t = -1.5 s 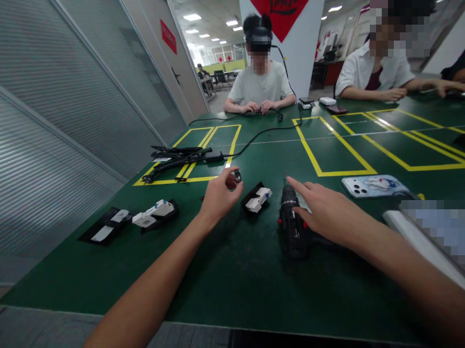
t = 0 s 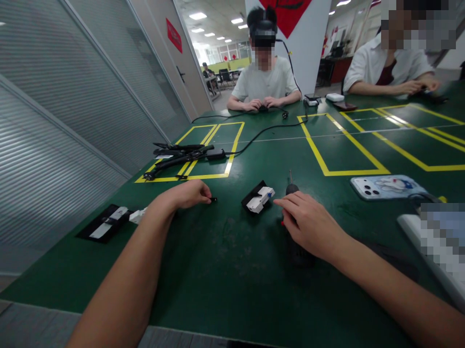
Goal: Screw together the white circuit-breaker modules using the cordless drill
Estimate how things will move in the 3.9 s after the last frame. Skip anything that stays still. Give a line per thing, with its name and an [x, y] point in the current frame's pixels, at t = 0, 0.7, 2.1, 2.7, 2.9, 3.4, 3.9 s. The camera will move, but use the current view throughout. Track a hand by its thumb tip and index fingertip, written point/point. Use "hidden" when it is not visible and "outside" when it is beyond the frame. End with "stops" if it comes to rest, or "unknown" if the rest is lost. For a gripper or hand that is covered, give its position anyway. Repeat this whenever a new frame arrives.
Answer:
white circuit-breaker module: [261, 199] [261, 199] [271, 206] [281, 189] [278, 194] [277, 196] [274, 200]
black mounting plate with rail: [255, 195] [255, 195] [263, 207] [239, 193] [177, 222] [156, 221] [143, 232]
white circuit breaker on black base: [138, 217] [138, 217] [138, 217] [138, 217] [138, 217] [158, 200] [160, 195]
left hand: [210, 202]/[211, 202] [206, 197]/[208, 195] [271, 213]/[278, 201] [249, 204]/[245, 187] [193, 223]/[184, 212] [168, 217]/[166, 210] [154, 225]/[153, 222]
right hand: [286, 214]/[275, 203] [285, 214]/[275, 201] [285, 213]/[275, 196] [297, 196]/[292, 188] [295, 200]/[289, 192] [292, 202]/[288, 193] [288, 206]/[284, 196]

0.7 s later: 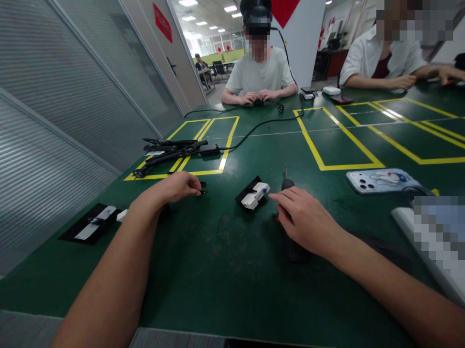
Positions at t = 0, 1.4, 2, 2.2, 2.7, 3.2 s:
white circuit-breaker module: [256, 195] [265, 202] [275, 184] [272, 190] [272, 192] [269, 196]
black mounting plate with rail: [249, 191] [258, 203] [233, 189] [168, 221] [146, 220] [132, 232]
white circuit breaker on black base: [123, 216] [123, 216] [123, 216] [123, 216] [147, 199] [149, 193]
left hand: [199, 194]/[201, 192] [266, 210]/[273, 197] [243, 201]/[239, 183] [184, 222]/[175, 210] [158, 216]/[156, 208] [143, 225]/[142, 221]
right hand: [280, 210]/[270, 197] [281, 209]/[270, 191] [292, 192]/[287, 183] [290, 196]/[284, 187] [288, 198]/[283, 188] [284, 202]/[279, 192]

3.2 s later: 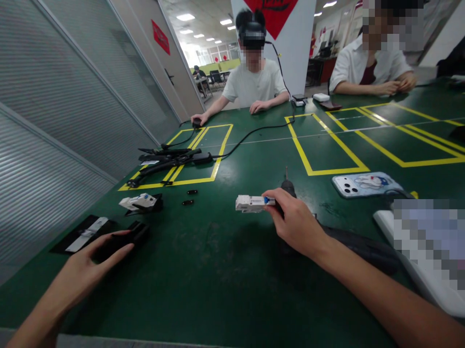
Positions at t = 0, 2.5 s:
white circuit-breaker module: [254, 204] [113, 233]
left hand: [133, 236]/[134, 231] [113, 235]/[109, 225]
right hand: [270, 209]/[263, 200] [200, 240]/[199, 230]

